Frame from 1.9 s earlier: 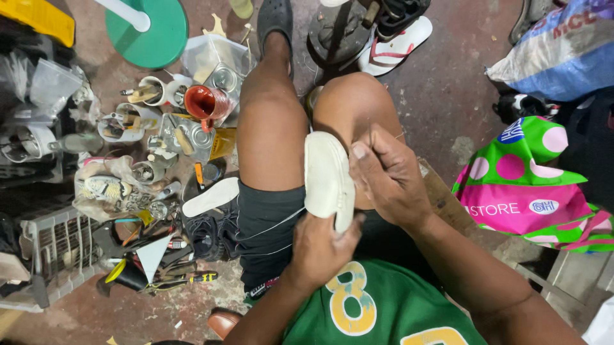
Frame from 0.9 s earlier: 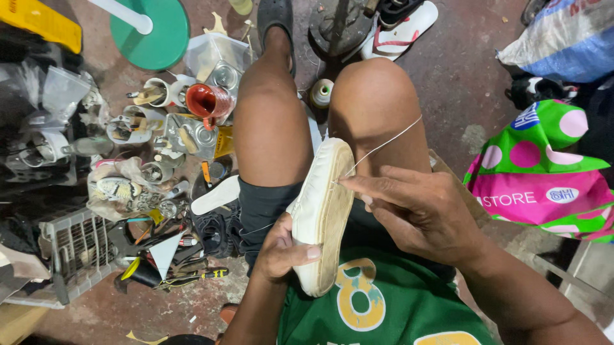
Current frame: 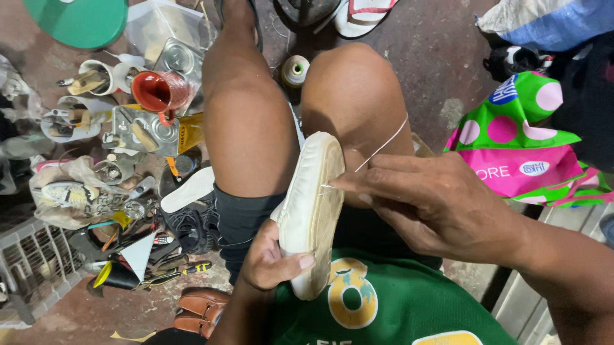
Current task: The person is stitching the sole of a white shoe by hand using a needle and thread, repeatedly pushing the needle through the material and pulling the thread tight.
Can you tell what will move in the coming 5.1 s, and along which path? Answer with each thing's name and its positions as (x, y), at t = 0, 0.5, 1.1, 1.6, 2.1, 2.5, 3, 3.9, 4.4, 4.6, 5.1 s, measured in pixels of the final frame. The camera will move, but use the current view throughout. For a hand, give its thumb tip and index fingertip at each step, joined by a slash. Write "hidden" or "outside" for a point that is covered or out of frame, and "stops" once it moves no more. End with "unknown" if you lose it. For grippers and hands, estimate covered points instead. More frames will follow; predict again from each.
white loafer shoe: (312, 213) (315, 207) (339, 197) (345, 213) (354, 206) (355, 203) (356, 201) (349, 204) (349, 202) (351, 201) (395, 185)
stitching awl with hooked needle: (345, 190) (355, 190) (375, 184) (403, 190) (410, 186) (404, 188) (408, 195) hidden hidden (422, 169) (436, 183)
white thread: (382, 147) (385, 147) (401, 131) (261, 215) (313, 207) (321, 227) (267, 216) (263, 213) (397, 165) (394, 168) (396, 174)
left hand: (305, 261)/(317, 209) (325, 254)/(330, 217) (355, 245)/(355, 215) (198, 237)/(206, 239) (311, 223)/(305, 217) (303, 218)/(319, 225) (347, 209)/(353, 218) (340, 210)/(344, 211) (340, 210)/(339, 217) (341, 214)/(346, 217) (354, 231)/(336, 211)
right hand: (374, 209)/(337, 181) (395, 216)/(361, 179) (388, 202)/(388, 186) (404, 195)/(392, 189) (421, 188)/(402, 181) (418, 190)/(398, 183) (431, 211)/(406, 197) (418, 213)/(409, 201) (397, 190)/(418, 181) (399, 183)/(436, 169) (430, 192)/(473, 186)

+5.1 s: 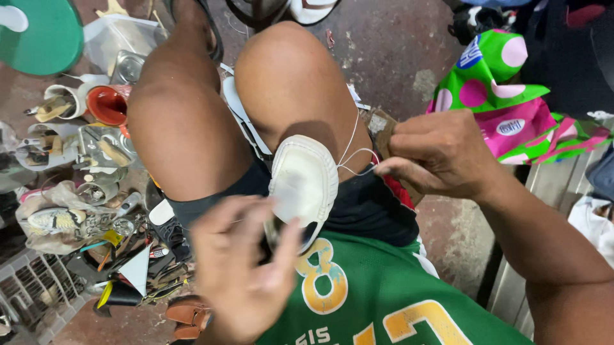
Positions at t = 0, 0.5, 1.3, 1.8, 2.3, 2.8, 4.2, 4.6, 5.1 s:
white loafer shoe: (301, 190) (301, 190) (301, 190) (301, 190) (291, 199) (281, 198) (294, 196) (296, 201) (316, 194)
stitching awl with hooked needle: (382, 161) (362, 169) (479, 63) (419, 113) (343, 177) (336, 161) (371, 152) (347, 128) (367, 114)
white thread: (357, 159) (337, 167) (391, 132) (351, 197) (339, 178) (249, 253) (330, 171) (235, 255) (264, 230)
left hand: (296, 219)/(270, 203) (335, 197)/(335, 176) (370, 217)/(347, 149) (373, 215)/(353, 141) (269, 223)/(262, 240) (208, 270)/(212, 285) (283, 222)/(280, 217) (300, 218)/(306, 215) (342, 243)/(325, 217)
right hand: (377, 171)/(417, 158) (346, 206)/(343, 163) (462, 67)/(472, 62) (391, 185)/(376, 160) (320, 209)/(311, 146) (306, 188)/(300, 148) (346, 167)/(355, 165) (337, 142)/(339, 155) (352, 116)/(352, 136)

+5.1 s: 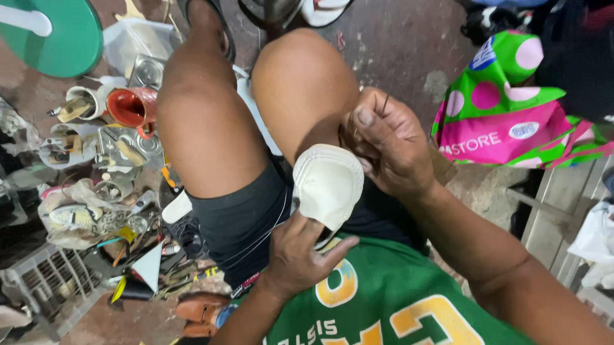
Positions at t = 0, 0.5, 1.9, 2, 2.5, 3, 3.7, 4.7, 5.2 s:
white loafer shoe: (326, 192) (298, 205) (319, 194) (323, 195) (316, 188) (324, 194) (323, 196) (335, 197) (335, 192)
stitching awl with hooked needle: (382, 113) (417, 141) (359, 186) (362, 186) (357, 173) (395, 176) (383, 177) (382, 183) (394, 168)
white thread: (273, 225) (361, 145) (377, 159) (380, 158) (244, 251) (245, 222) (218, 239) (255, 223) (251, 215)
left hand: (350, 242)/(334, 215) (306, 242)/(311, 216) (344, 245)/(334, 230) (347, 245)/(337, 235) (334, 245)/(327, 221) (124, 253)/(113, 254) (273, 226)/(289, 232) (340, 209)/(344, 225) (335, 208)/(339, 216)
right hand: (367, 114)/(366, 134) (431, 112)/(401, 111) (391, 211)/(358, 179) (391, 207)/(360, 175) (366, 186)/(363, 171) (399, 181)/(388, 177) (396, 180)/(378, 174) (415, 201)/(369, 180) (398, 188)/(394, 175)

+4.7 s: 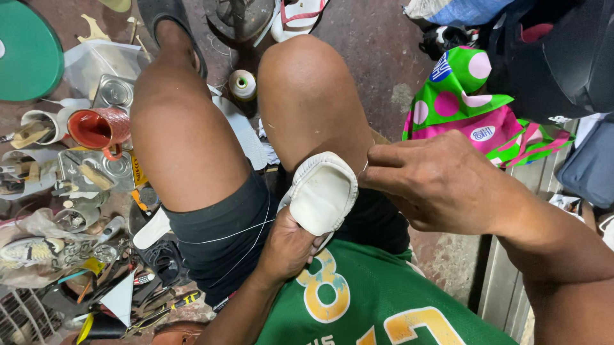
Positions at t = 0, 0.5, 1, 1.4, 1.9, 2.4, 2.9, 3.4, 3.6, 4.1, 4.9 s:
white loafer shoe: (320, 196) (319, 191) (318, 190) (314, 162) (314, 162) (314, 162) (314, 162) (314, 162) (314, 162) (323, 198) (315, 196)
stitching awl with hooked needle: (365, 178) (374, 164) (382, 152) (405, 151) (370, 167) (425, 180) (517, 60) (424, 140) (371, 186) (371, 169) (368, 174)
white thread: (240, 231) (236, 222) (366, 158) (368, 155) (365, 152) (380, 188) (402, 145) (368, 186) (372, 191) (283, 219) (276, 229)
left hand: (324, 210)/(330, 225) (320, 209)/(324, 217) (314, 216)/(322, 220) (288, 233)/(284, 216) (364, 187)/(367, 170) (359, 209)/(378, 148) (375, 208)/(379, 137) (379, 205)/(375, 132) (374, 216)/(371, 161) (264, 230)/(251, 259) (286, 222)/(274, 225)
right hand: (397, 193)/(352, 176) (380, 183)/(375, 170) (357, 172)/(403, 154) (393, 160)/(433, 146) (379, 228)/(379, 182) (391, 195)/(395, 191) (504, 68)/(513, 65) (390, 179)/(379, 161) (387, 174)/(370, 155) (333, 196)/(331, 140) (352, 211)/(364, 131)

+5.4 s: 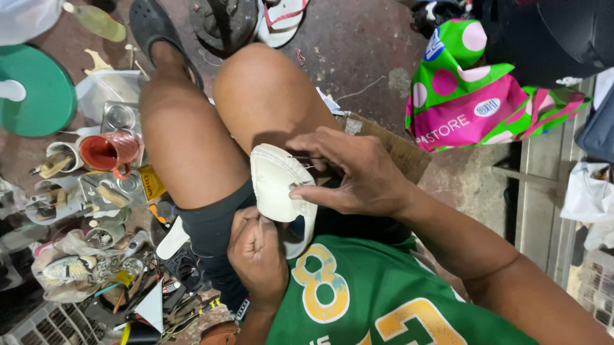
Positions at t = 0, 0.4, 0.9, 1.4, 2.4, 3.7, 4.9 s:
white loafer shoe: (284, 194) (284, 200) (296, 208) (276, 186) (272, 221) (293, 176) (300, 197)
stitching awl with hooked needle: (315, 165) (326, 171) (327, 126) (304, 121) (390, 139) (332, 153) (354, 165)
white thread: (307, 161) (316, 172) (334, 99) (328, 111) (316, 134) (343, 126) (224, 233)
left hand: (266, 219)/(278, 226) (273, 236)/(274, 227) (300, 227)/(299, 227) (317, 222)/(289, 192) (250, 238)/(279, 189) (324, 221)/(313, 184) (117, 276)/(93, 274)
right hand: (296, 197)/(294, 140) (309, 191)/(317, 171) (327, 141)/(329, 157) (311, 124)/(303, 142) (367, 140)/(345, 118) (359, 171)/(327, 145) (359, 171)/(351, 167)

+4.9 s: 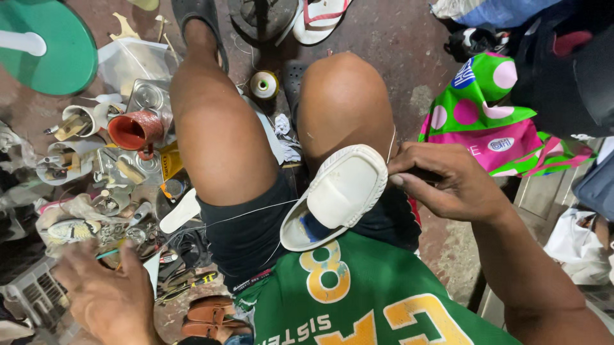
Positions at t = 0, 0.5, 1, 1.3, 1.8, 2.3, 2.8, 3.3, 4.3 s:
white loafer shoe: (336, 196) (340, 200) (339, 196) (341, 197) (339, 199) (337, 195) (339, 195) (325, 186) (325, 186)
stitching awl with hooked needle: (395, 174) (408, 176) (394, 184) (393, 180) (405, 171) (416, 162) (427, 154) (412, 182) (452, 186)
white thread: (240, 215) (297, 227) (249, 223) (253, 223) (252, 224) (251, 222) (400, 164) (394, 160) (389, 208)
left hand: (130, 239)/(107, 234) (279, 238)/(277, 236) (335, 217)/(342, 215) (343, 213)/(351, 214) (346, 213)/(356, 207) (340, 212)/(350, 204) (319, 225)/(332, 212) (401, 197)/(397, 178) (377, 220)/(409, 170)
right hand: (399, 182)/(391, 176) (406, 184)/(394, 181) (407, 195)/(396, 183) (411, 195)/(391, 183) (417, 202)/(394, 183) (389, 187)/(394, 173) (424, 156)/(455, 147) (413, 188)/(444, 179) (421, 195)/(426, 199)

